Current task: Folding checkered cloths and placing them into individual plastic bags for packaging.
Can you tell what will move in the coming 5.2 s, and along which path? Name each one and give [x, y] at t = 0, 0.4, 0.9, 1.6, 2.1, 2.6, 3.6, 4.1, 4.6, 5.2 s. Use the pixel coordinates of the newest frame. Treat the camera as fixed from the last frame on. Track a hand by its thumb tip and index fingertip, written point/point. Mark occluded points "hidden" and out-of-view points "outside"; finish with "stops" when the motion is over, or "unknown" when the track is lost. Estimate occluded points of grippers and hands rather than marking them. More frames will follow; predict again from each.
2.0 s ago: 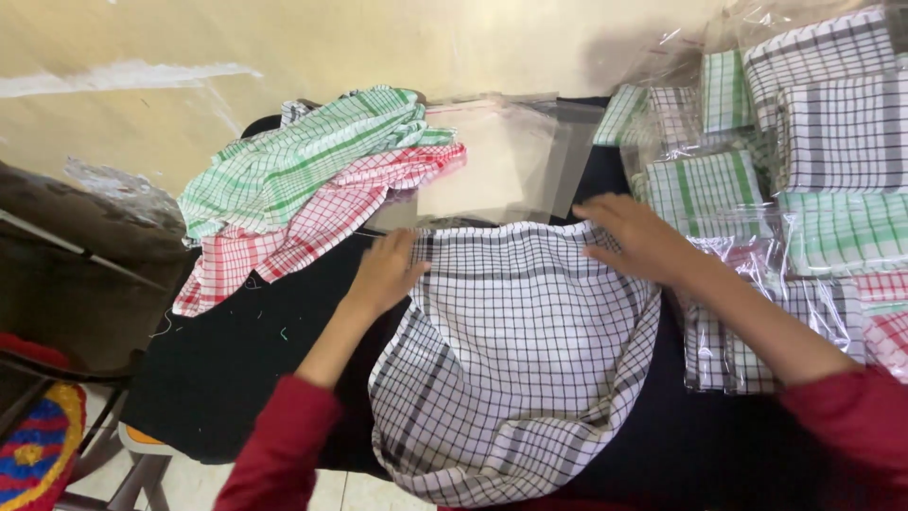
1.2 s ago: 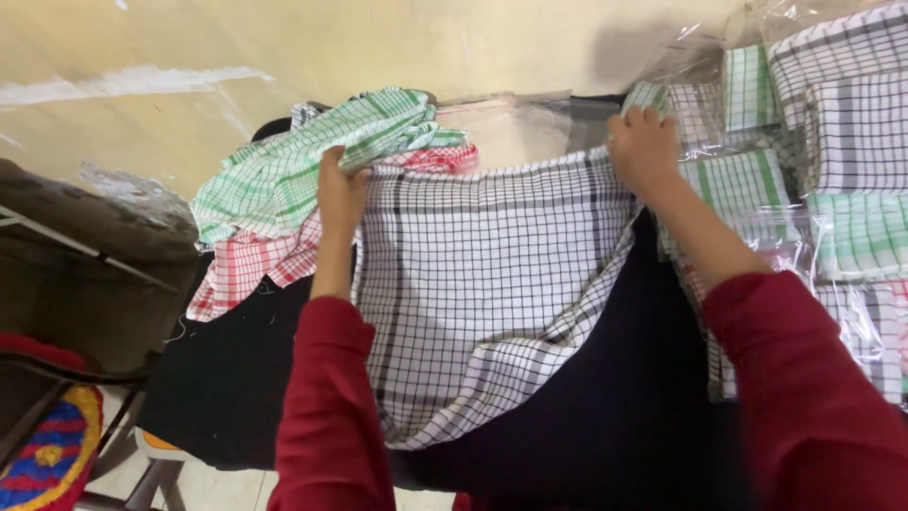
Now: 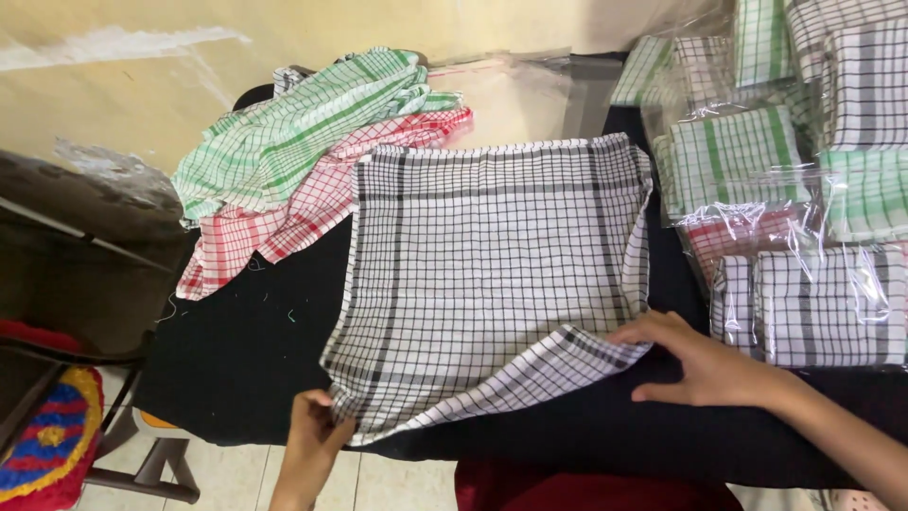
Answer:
black-and-white checkered cloth: [494, 281] [494, 284] [492, 287] [510, 300] [514, 300] [514, 300] [514, 300] [514, 299] [511, 294] [492, 255]
left hand: [350, 421]/[330, 405] [351, 410]/[341, 390] [338, 413]/[325, 408] [522, 393]/[500, 340] [381, 375]/[342, 342] [494, 309]/[480, 270] [407, 193]/[382, 168] [378, 182]/[365, 157] [352, 153]/[349, 151] [314, 159]/[313, 164]
right hand: [635, 399]/[607, 341] [615, 350]/[594, 318] [635, 436]/[649, 431] [537, 400]/[532, 343] [634, 392]/[656, 330] [578, 314]/[592, 266] [590, 176]/[600, 149] [618, 162]/[608, 138] [614, 129]/[637, 130] [631, 129]/[636, 124]

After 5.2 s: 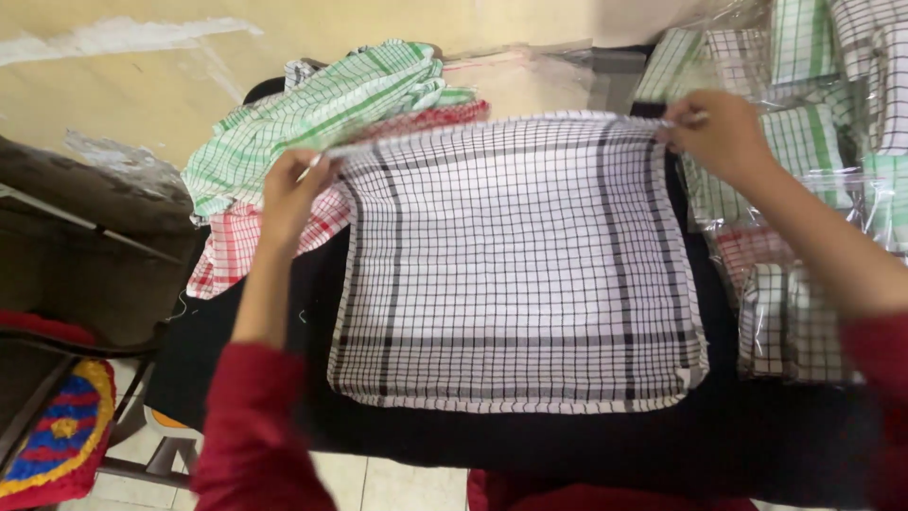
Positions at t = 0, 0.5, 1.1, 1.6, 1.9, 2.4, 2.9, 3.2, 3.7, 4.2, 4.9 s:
black-and-white checkered cloth: [511, 263] [514, 317] [519, 323] [519, 323] [519, 323] [519, 323] [519, 323] [519, 323] [519, 323] [516, 324] [521, 362]
left hand: [326, 159]/[326, 164] [328, 376]/[334, 364] [325, 400]/[337, 393] [517, 288]/[501, 246] [455, 282]/[432, 245] [422, 286]/[386, 252] [480, 342]/[456, 298] [387, 339]/[357, 305] [384, 270]/[392, 246] [355, 266]/[347, 267] [329, 383]/[336, 372]
right hand: [657, 131]/[662, 125] [688, 372]/[670, 353] [713, 424]/[688, 398] [521, 292]/[527, 248] [546, 282]/[558, 237] [587, 280]/[603, 228] [597, 341]/[620, 293] [627, 343]/[653, 296] [658, 262]/[650, 237] [685, 255]/[681, 261] [721, 399]/[706, 393]

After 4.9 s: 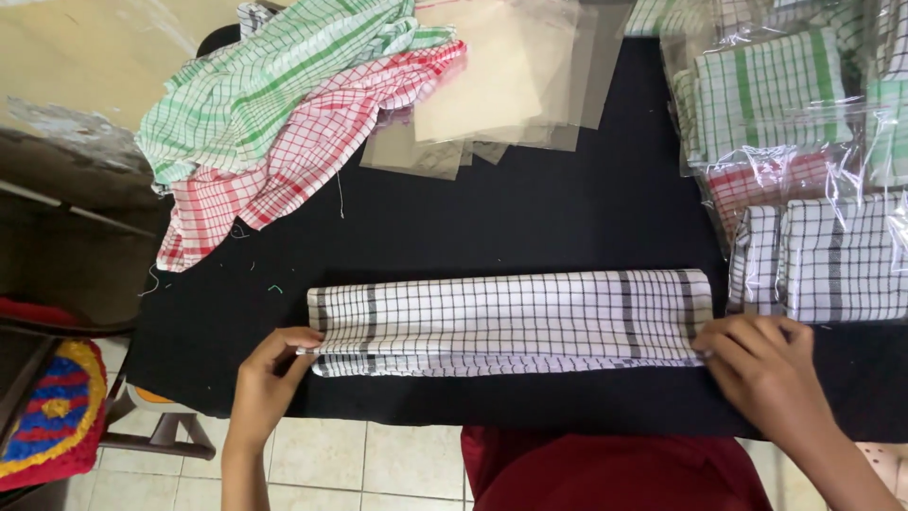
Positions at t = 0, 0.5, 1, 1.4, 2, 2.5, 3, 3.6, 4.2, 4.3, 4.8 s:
black-and-white checkered cloth: [511, 324] [511, 328] [515, 327] [515, 327] [516, 327] [512, 328] [536, 230] [526, 238] [544, 226] [548, 220] [553, 212]
left hand: [313, 354]/[319, 343] [313, 374]/[326, 368] [537, 325]/[526, 275] [403, 316]/[383, 271] [332, 312]/[320, 283] [319, 330]/[308, 305] [376, 363]/[345, 338] [403, 370]/[395, 362] [419, 319]/[430, 316] [427, 301]/[450, 297] [500, 328]/[461, 280]
right hand: [713, 350]/[699, 345] [716, 376]/[691, 358] [536, 347]/[536, 293] [605, 332]/[628, 277] [653, 307]/[656, 258] [682, 339]/[689, 282] [676, 48]/outside [450, 308]/[413, 279] [488, 285]/[448, 264] [494, 279]/[463, 253] [495, 283]/[473, 242]

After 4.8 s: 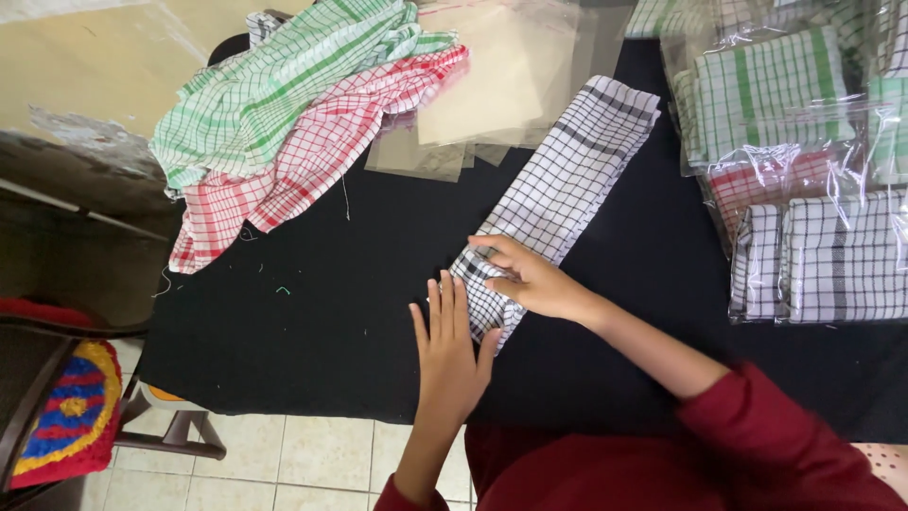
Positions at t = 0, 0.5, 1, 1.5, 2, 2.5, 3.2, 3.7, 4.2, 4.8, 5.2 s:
black-and-white checkered cloth: [550, 213] [548, 208] [548, 208] [541, 224] [544, 201] [549, 200] [555, 196] [558, 195] [555, 197] [551, 225] [555, 190]
left hand: [498, 327]/[460, 280] [497, 334]/[455, 285] [495, 329]/[458, 285] [453, 281]/[454, 310] [437, 225]/[461, 263] [500, 222]/[487, 218] [507, 222]/[496, 200] [545, 252]/[534, 203] [497, 209]/[486, 201] [496, 229]/[528, 249] [527, 189]/[520, 190]
right hand: [494, 283]/[472, 243] [459, 361]/[448, 290] [481, 355]/[465, 285] [515, 379]/[458, 300] [511, 271]/[493, 256] [544, 226]/[522, 230] [557, 262]/[581, 228] [543, 272]/[548, 214] [576, 253]/[554, 201] [571, 273]/[556, 240] [561, 183]/[563, 184]

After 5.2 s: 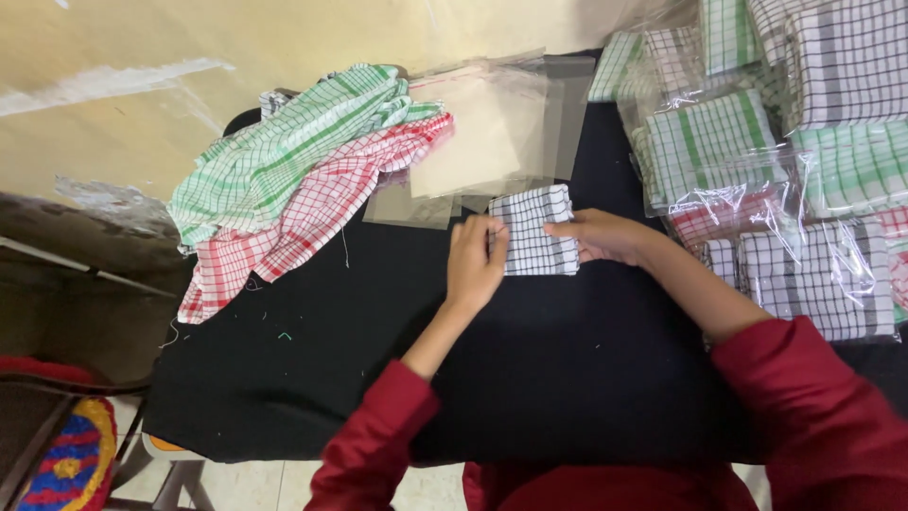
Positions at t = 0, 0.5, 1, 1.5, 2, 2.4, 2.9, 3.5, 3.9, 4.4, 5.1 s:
clear plastic bag: hidden hidden hidden hidden [481, 137] [484, 136] [517, 149] [593, 275] [529, 267] [511, 317] [504, 322]
left hand: [509, 233]/[504, 234] [542, 244]/[530, 204] [531, 249]/[522, 205] [497, 193]/[481, 164] [476, 178]/[475, 162] [479, 181]/[477, 174] [508, 187]/[508, 185] [580, 333]/[563, 283] [511, 269]/[501, 224] [477, 271]/[498, 264] [483, 272]/[505, 274]
right hand: [538, 227]/[542, 227] [539, 222]/[533, 190] [535, 245]/[543, 204] [527, 256]/[547, 192] [543, 237]/[551, 190] [541, 239]/[547, 192] [601, 188]/[598, 174] [588, 215]/[587, 207] [542, 236]/[508, 230] [534, 204]/[531, 192] [521, 225]/[523, 207]

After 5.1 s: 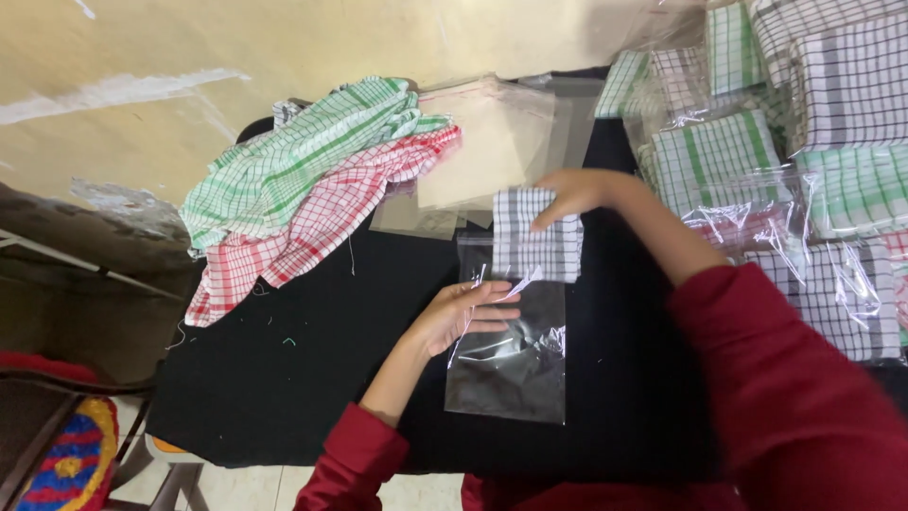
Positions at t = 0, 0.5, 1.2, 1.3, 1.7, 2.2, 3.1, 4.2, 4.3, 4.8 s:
black-and-white checkered cloth: [538, 236] [522, 168] [494, 228] [499, 227] [521, 221] [517, 260] [530, 249] [535, 262] [532, 251] [522, 222]
clear plastic bag: [508, 334] [515, 321] [524, 321] [525, 321] [516, 314] [518, 332] [526, 325] [533, 272] [530, 259] [529, 247]
left hand: [489, 283]/[510, 285] [494, 295]/[511, 283] [493, 290]/[504, 282] [488, 285]/[500, 275] [477, 274]/[495, 265] [486, 289]/[506, 269] [501, 278]/[521, 264] [532, 236]/[546, 201] [517, 231]/[539, 196] [483, 182]/[487, 178]
right hand: [527, 238]/[530, 220] [534, 170]/[525, 143] [494, 221]/[500, 204] [502, 218]/[511, 202] [522, 214]/[538, 204] [510, 240]/[511, 237] [529, 220]/[528, 187] [556, 224]/[558, 229] [571, 233]/[552, 199] [543, 285]/[540, 246]

